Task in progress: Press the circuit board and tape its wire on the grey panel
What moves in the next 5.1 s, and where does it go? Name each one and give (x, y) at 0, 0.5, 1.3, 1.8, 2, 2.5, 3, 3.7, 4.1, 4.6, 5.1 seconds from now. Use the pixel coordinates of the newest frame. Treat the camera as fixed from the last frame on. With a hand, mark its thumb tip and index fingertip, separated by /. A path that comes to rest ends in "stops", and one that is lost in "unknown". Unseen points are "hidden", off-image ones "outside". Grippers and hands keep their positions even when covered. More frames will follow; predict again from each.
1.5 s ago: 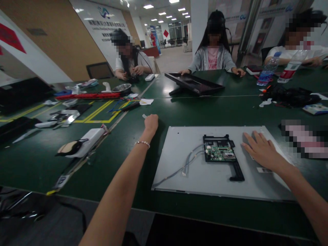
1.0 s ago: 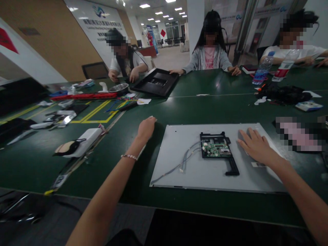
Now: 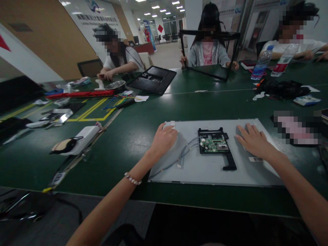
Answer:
long white tape strip: (172, 125) (172, 128) (172, 128) (172, 128) (172, 128) (172, 128) (172, 128) (172, 129) (176, 131) (185, 150) (188, 153)
left hand: (176, 134)/(178, 136) (207, 128)/(208, 131) (213, 131)/(214, 133) (213, 131)/(216, 131) (213, 131)/(217, 131) (214, 130)/(216, 131) (217, 132)/(217, 132) (172, 123)/(173, 119) (172, 121)/(174, 123) (179, 140)/(181, 141) (182, 144)/(184, 145)
right hand: (238, 136)/(239, 128) (238, 136)/(239, 128) (220, 146)/(218, 126) (220, 147)/(218, 126) (220, 147)/(218, 127) (219, 147)/(218, 128) (219, 147)/(218, 125) (222, 141)/(219, 124) (224, 139)/(220, 124) (215, 143)/(209, 128) (196, 160)/(189, 160)

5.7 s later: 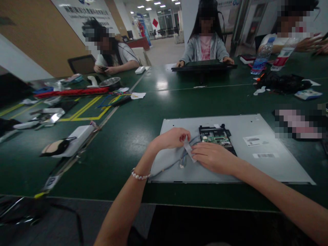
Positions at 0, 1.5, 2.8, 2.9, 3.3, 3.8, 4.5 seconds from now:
grey panel: (219, 147) (219, 147) (219, 147) (214, 147) (211, 146) (185, 143) (162, 138)
long white tape strip: (189, 150) (188, 147) (183, 140) (167, 138) (92, 130) stops
left hand: (182, 144)/(188, 143) (186, 147)/(185, 146) (190, 138)/(190, 136) (200, 147)/(202, 145) (258, 184)/(258, 168) (254, 188)/(249, 164) (215, 172)/(212, 156)
right hand: (197, 160)/(191, 159) (194, 169)/(192, 167) (295, 159)/(291, 148) (292, 161)/(290, 150) (288, 158)/(287, 150) (250, 162)/(246, 150) (213, 162)/(202, 148)

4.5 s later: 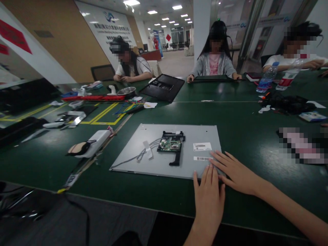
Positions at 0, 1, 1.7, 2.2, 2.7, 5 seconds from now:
grey panel: (173, 148) (158, 147) (158, 147) (158, 147) (158, 147) hidden
circuit board in black bracket with wire: (171, 144) (155, 141) (149, 130) stops
long white tape strip: (148, 150) (148, 150) (148, 150) (128, 136) hidden (149, 118)
left hand: (221, 185)/(218, 169) (167, 152)/(162, 142) (155, 134)/(152, 130) (130, 142)/(130, 144) unknown
right hand: (219, 176)/(209, 161) (193, 177)/(187, 157) (193, 176)/(187, 156) (192, 176)/(187, 156) (192, 175)/(186, 156) (233, 138)/(224, 133)

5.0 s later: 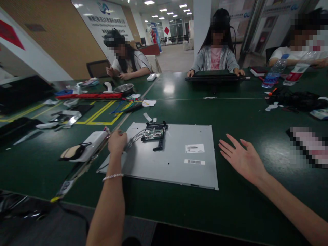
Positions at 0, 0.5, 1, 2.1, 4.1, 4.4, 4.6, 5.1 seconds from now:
grey panel: hidden (177, 154) (185, 155) (202, 157) (227, 161) (229, 161) stops
circuit board in black bracket with wire: (154, 133) (154, 133) (154, 133) (154, 133) (154, 133) (154, 133) (212, 142) (223, 149)
right hand: (240, 140)/(229, 134) (244, 135)/(234, 131) (242, 135)/(239, 128) (259, 127)/(252, 124) (258, 139)/(263, 131) (257, 140)/(261, 132) stops

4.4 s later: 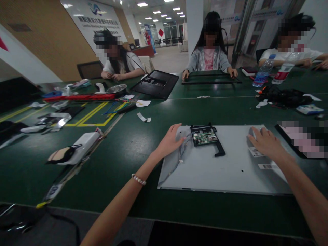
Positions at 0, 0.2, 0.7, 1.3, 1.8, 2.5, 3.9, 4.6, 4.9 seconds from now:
circuit board in black bracket with wire: (205, 137) (206, 137) (215, 143) (221, 148) stops
long white tape strip: (141, 117) (141, 117) (141, 117) (141, 117) (141, 117) hidden (143, 116) (184, 128) (184, 129)
short white tape piece: (149, 120) (149, 120) (149, 120) (149, 120) (149, 120) (149, 120) (150, 119) (192, 136) (191, 137)
left hand: (184, 138)/(182, 125) (196, 149)/(194, 122) (205, 155)/(206, 128) (209, 161)/(210, 132) (209, 163)/(210, 133) (152, 121)/(149, 113) (148, 120)/(147, 123) (186, 138)/(186, 141) (191, 139)/(189, 137)

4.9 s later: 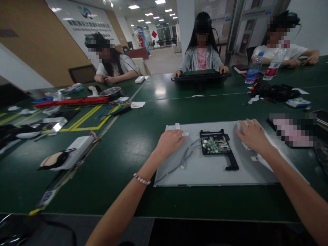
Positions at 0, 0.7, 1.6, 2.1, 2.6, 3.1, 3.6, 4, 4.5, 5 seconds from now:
long white tape strip: (177, 127) (178, 131) (178, 131) (178, 131) (178, 131) (178, 131) (178, 131) (177, 129) (180, 132) (188, 145)
short white tape piece: (185, 135) (185, 135) (185, 135) (192, 129) (221, 131) (219, 130) (216, 131) (217, 131) (217, 131) hidden
left hand: (185, 137)/(183, 135) (205, 154)/(204, 130) (206, 158)/(205, 134) (206, 158)/(206, 135) (207, 158)/(206, 133) (207, 157)/(207, 132) (207, 157)/(206, 132) (183, 129)/(185, 121) (178, 131)/(181, 124) (185, 135)/(186, 136)
right hand: (238, 131)/(240, 122) (228, 135)/(223, 128) (194, 131)/(185, 131) (191, 130)/(188, 132) (222, 132)/(221, 134) (222, 130)/(219, 131) (219, 133)/(216, 133) (223, 132)/(217, 129) (222, 134)/(216, 131) (220, 135)/(213, 131)

